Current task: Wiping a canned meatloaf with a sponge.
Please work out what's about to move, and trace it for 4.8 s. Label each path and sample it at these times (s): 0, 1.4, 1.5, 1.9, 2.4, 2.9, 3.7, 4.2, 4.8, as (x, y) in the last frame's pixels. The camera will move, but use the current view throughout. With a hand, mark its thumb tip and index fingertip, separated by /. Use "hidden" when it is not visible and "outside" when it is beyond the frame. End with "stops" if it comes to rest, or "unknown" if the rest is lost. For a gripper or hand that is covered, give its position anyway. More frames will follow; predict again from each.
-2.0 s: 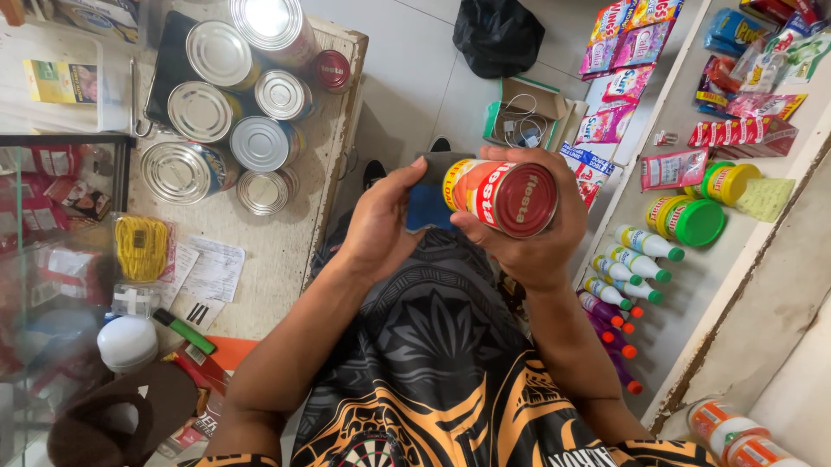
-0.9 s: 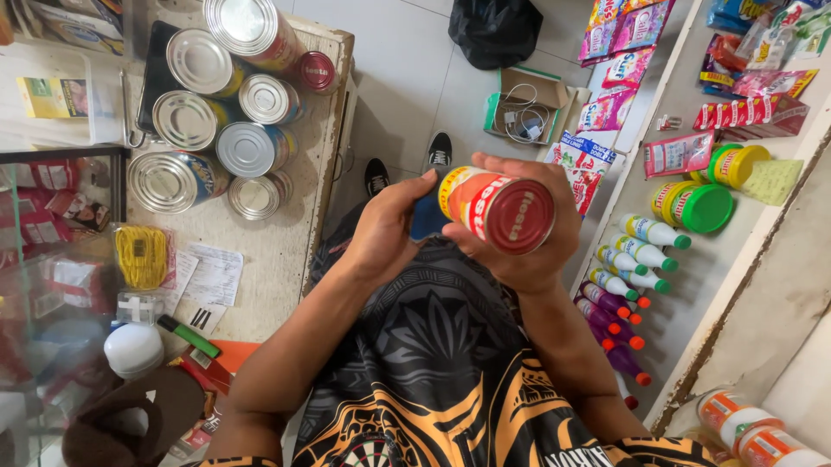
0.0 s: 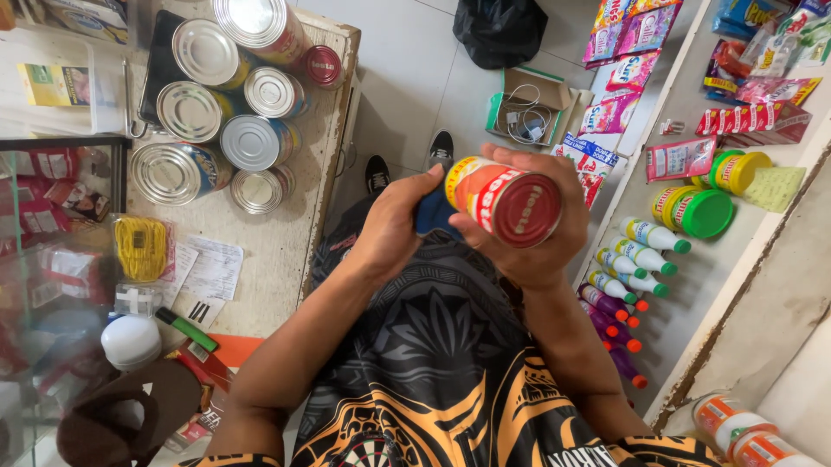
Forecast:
red and yellow Fiesta beef loaf can: (501, 200) (492, 197) (505, 191) (498, 199) (515, 189) (502, 202) (528, 186) (509, 197) (537, 184)
blue and grey sponge pad: (434, 208) (439, 221) (444, 219) (438, 176) (441, 203) (443, 217) (460, 204) (448, 170) (456, 193)
left hand: (434, 160)/(436, 193) (439, 173)/(457, 183) (429, 177)/(445, 188) (415, 149)/(440, 160) (424, 166)/(442, 176) (439, 174)/(457, 186) (454, 186)/(475, 174) (440, 174)/(462, 155) (439, 189)/(461, 167)
right hand: (447, 215)/(519, 159) (436, 221)/(504, 155) (448, 213)/(520, 149) (440, 219)/(515, 154) (460, 213)/(538, 146) (445, 226)/(517, 157) (468, 201)/(548, 145) (451, 213)/(531, 155) (485, 201)/(567, 139)

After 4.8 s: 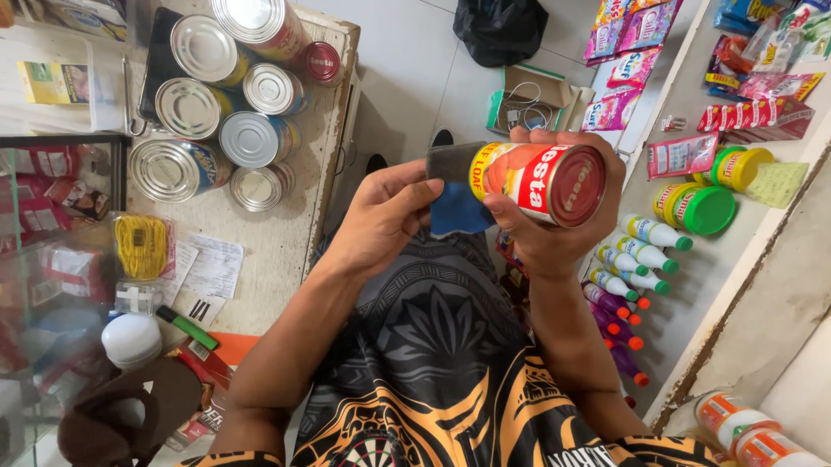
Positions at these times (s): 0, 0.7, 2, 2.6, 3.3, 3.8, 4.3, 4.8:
red and yellow Fiesta beef loaf can: (535, 180) (531, 179) (504, 186) (495, 186) (500, 195) (529, 186) (513, 199) (517, 191)
blue and grey sponge pad: (454, 191) (453, 203) (441, 212) (432, 175) (436, 175) (450, 208) (446, 195) (434, 181)
left hand: (438, 186)/(459, 164) (440, 202)/(460, 188) (447, 190)/(466, 191) (439, 174)/(463, 163) (423, 180)/(442, 156) (434, 201)/(452, 187) (456, 184)/(477, 175) (421, 168)/(436, 154)
right hand: (483, 197)/(565, 135) (478, 197)/(560, 136) (442, 211)/(531, 140) (437, 205)/(520, 143) (443, 217)/(520, 154) (474, 208)/(552, 145) (455, 223)/(534, 152) (461, 213)/(541, 149)

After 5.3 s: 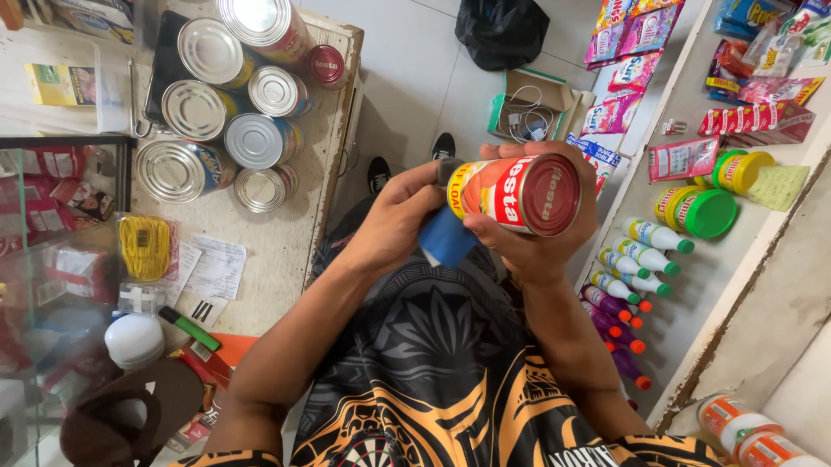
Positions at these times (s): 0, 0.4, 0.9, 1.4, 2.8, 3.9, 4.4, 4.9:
red and yellow Fiesta beef loaf can: (513, 193) (515, 187) (519, 177) (514, 148) (484, 153) (469, 170) (477, 161) (490, 148)
blue and grey sponge pad: (444, 221) (438, 175) (446, 187) (473, 148) (453, 138) (450, 126) (445, 137) (455, 150)
left hand: (452, 186)/(469, 181) (426, 161)/(440, 151) (439, 180)/(458, 161) (456, 187)/(472, 146) (453, 161)/(462, 116) (445, 152)/(459, 117) (447, 162)/(453, 116) (451, 171)/(459, 125)
right hand: (457, 220)/(534, 150) (461, 211)/(541, 143) (466, 191)/(542, 135) (481, 166)/(540, 114) (457, 179)/(510, 106) (435, 199)/(482, 133) (447, 188)/(487, 134) (470, 166)/(512, 119)

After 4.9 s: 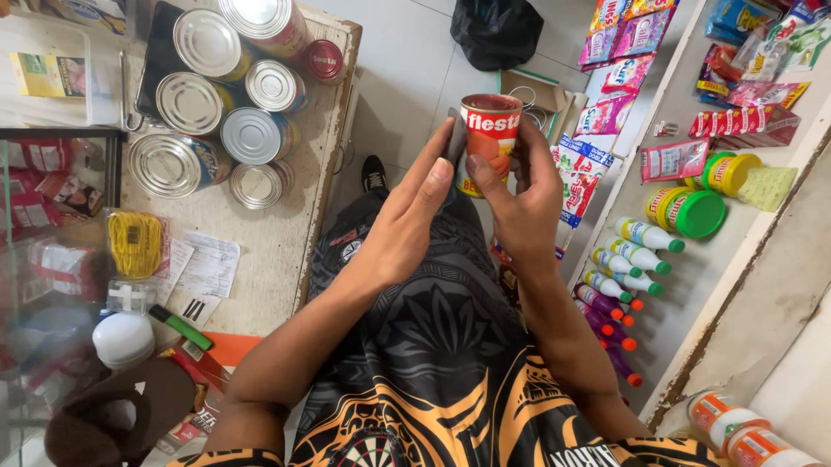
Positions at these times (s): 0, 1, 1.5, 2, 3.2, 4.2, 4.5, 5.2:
red and yellow Fiesta beef loaf can: (488, 144) (476, 161) (472, 171) (489, 157) (493, 155) (492, 145) (477, 159) (473, 159)
blue and grey sponge pad: (454, 145) (449, 131) (451, 126) (462, 141) (461, 139) (463, 152) (447, 128) (442, 128)
left hand: (450, 166)/(458, 120) (462, 155)/(463, 108) (459, 158)/(462, 110) (459, 168)/(463, 116) (468, 163)/(470, 112) (457, 164)/(457, 113) (457, 156)/(457, 110) (457, 156)/(457, 106)
right hand: (468, 162)/(509, 116) (452, 175)/(488, 125) (451, 183)/(478, 131) (470, 164)/(507, 117) (474, 172)/(507, 122) (477, 151)/(511, 113) (462, 170)/(490, 127) (457, 172)/(489, 123)

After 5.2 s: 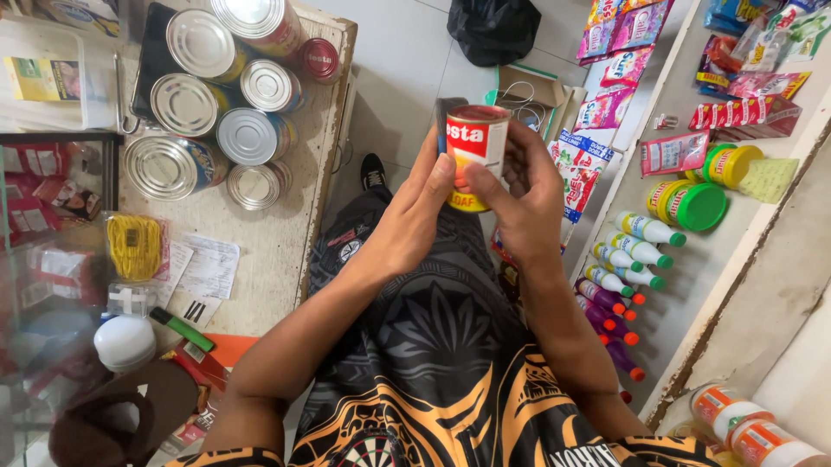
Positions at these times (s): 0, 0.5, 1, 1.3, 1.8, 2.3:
red and yellow Fiesta beef loaf can: (475, 157) (477, 152) (487, 153) (478, 149) (547, 136) (693, 130)
blue and grey sponge pad: (444, 126) (445, 128) (456, 139) (447, 119) (530, 98) (700, 104)
left hand: (460, 155)/(459, 103) (463, 158)/(459, 105) (455, 162)/(457, 114) (462, 145)/(456, 99) (549, 132)/(529, 87) (703, 138)/(694, 95)
right hand: (459, 170)/(491, 120) (478, 161)/(490, 120) (498, 156)/(500, 121) (500, 148)/(490, 114) (537, 152)/(558, 107) (671, 133)/(709, 109)

